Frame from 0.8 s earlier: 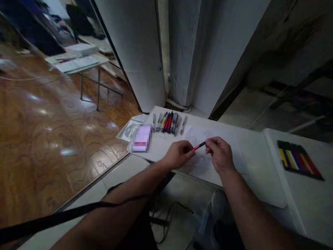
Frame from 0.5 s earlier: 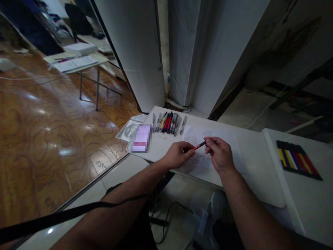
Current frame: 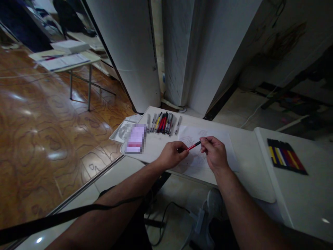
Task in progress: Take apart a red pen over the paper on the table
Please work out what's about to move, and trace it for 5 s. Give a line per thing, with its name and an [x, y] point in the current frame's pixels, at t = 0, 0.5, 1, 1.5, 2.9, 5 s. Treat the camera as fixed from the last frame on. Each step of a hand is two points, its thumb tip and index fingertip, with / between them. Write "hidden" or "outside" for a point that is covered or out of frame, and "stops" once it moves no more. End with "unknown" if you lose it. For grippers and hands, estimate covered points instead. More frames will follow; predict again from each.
red pen with black top: [193, 146] [193, 146] [193, 148] [192, 143] [197, 146] [304, 157]
left hand: [187, 152]/[187, 152] [187, 154]/[189, 152] [190, 152]/[189, 155] [190, 151]/[188, 151] [201, 154]/[197, 152] [196, 153]/[192, 152]
right hand: [201, 139]/[201, 140] [199, 140]/[199, 139] [199, 141]/[198, 141] [198, 141]/[198, 141] [201, 162]/[200, 159] [304, 163]/[303, 163]

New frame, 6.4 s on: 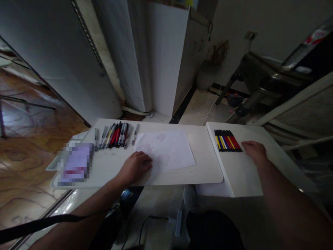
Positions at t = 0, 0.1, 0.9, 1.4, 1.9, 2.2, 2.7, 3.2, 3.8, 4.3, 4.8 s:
red pen (barrel): [118, 135] [118, 135] [118, 135] [118, 135] [118, 135] [118, 135] [117, 136] [118, 137] [125, 133] [156, 154] [155, 154]
left hand: [151, 164]/[152, 162] [150, 165]/[151, 163] [117, 148]/[118, 146] [121, 148]/[121, 142] [124, 148]/[124, 143] [124, 149]/[123, 144] [118, 150]/[119, 147] [117, 150]/[116, 148] [121, 147]/[124, 146] [146, 163]/[148, 162] [147, 162]/[148, 162]
right hand: [243, 143]/[243, 144] [244, 140]/[245, 140] [168, 151]/[169, 152] [163, 153]/[165, 153] [163, 153]/[164, 154] [163, 153]/[164, 154] [162, 153]/[164, 154] [163, 153]/[164, 154] [162, 151]/[164, 151] [164, 145]/[167, 147] [163, 146]/[167, 148]

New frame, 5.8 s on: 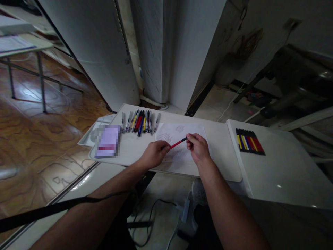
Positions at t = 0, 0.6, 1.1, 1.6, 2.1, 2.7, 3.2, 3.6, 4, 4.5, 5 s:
red pen (barrel): [177, 144] [176, 145] [174, 146] [173, 145] [173, 146] [173, 147] [173, 146] [172, 146] [172, 147] [170, 147] [168, 144]
black pen top section: hidden hidden hidden hidden hidden hidden hidden [183, 136] [184, 136] [196, 132] [197, 131]
thin pen ink refill: hidden hidden hidden hidden hidden hidden hidden [177, 143] [177, 143] [183, 139] [184, 139]
right hand: [187, 135]/[189, 138] [184, 137]/[186, 138] [182, 138]/[183, 139] [182, 136]/[182, 136] [181, 137]/[182, 135] [180, 138]/[181, 137] [179, 138]/[179, 137] [183, 135]/[183, 135] [183, 134]/[183, 134] [195, 129]/[195, 129] [196, 129]/[196, 129]

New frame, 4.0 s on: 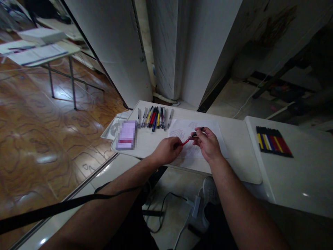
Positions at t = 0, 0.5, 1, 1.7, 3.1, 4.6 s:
red pen (barrel): [185, 142] [183, 143] [181, 139] [174, 134] hidden [173, 135]
black pen top section: [198, 132] [211, 128] [212, 127] [205, 130] [197, 133] [192, 136]
thin pen ink refill: [190, 138] [197, 135] [198, 134] [193, 138] [181, 134] [177, 137]
left hand: [181, 147]/[182, 147] [179, 147]/[181, 146] [179, 144]/[180, 143] [174, 139]/[173, 138] [178, 141]/[178, 142] [175, 143]/[175, 144]
right hand: [197, 130]/[197, 130] [210, 125]/[210, 125] [211, 125]/[211, 125] [205, 127]/[204, 127] [195, 130]/[195, 133] [190, 131]/[191, 134]

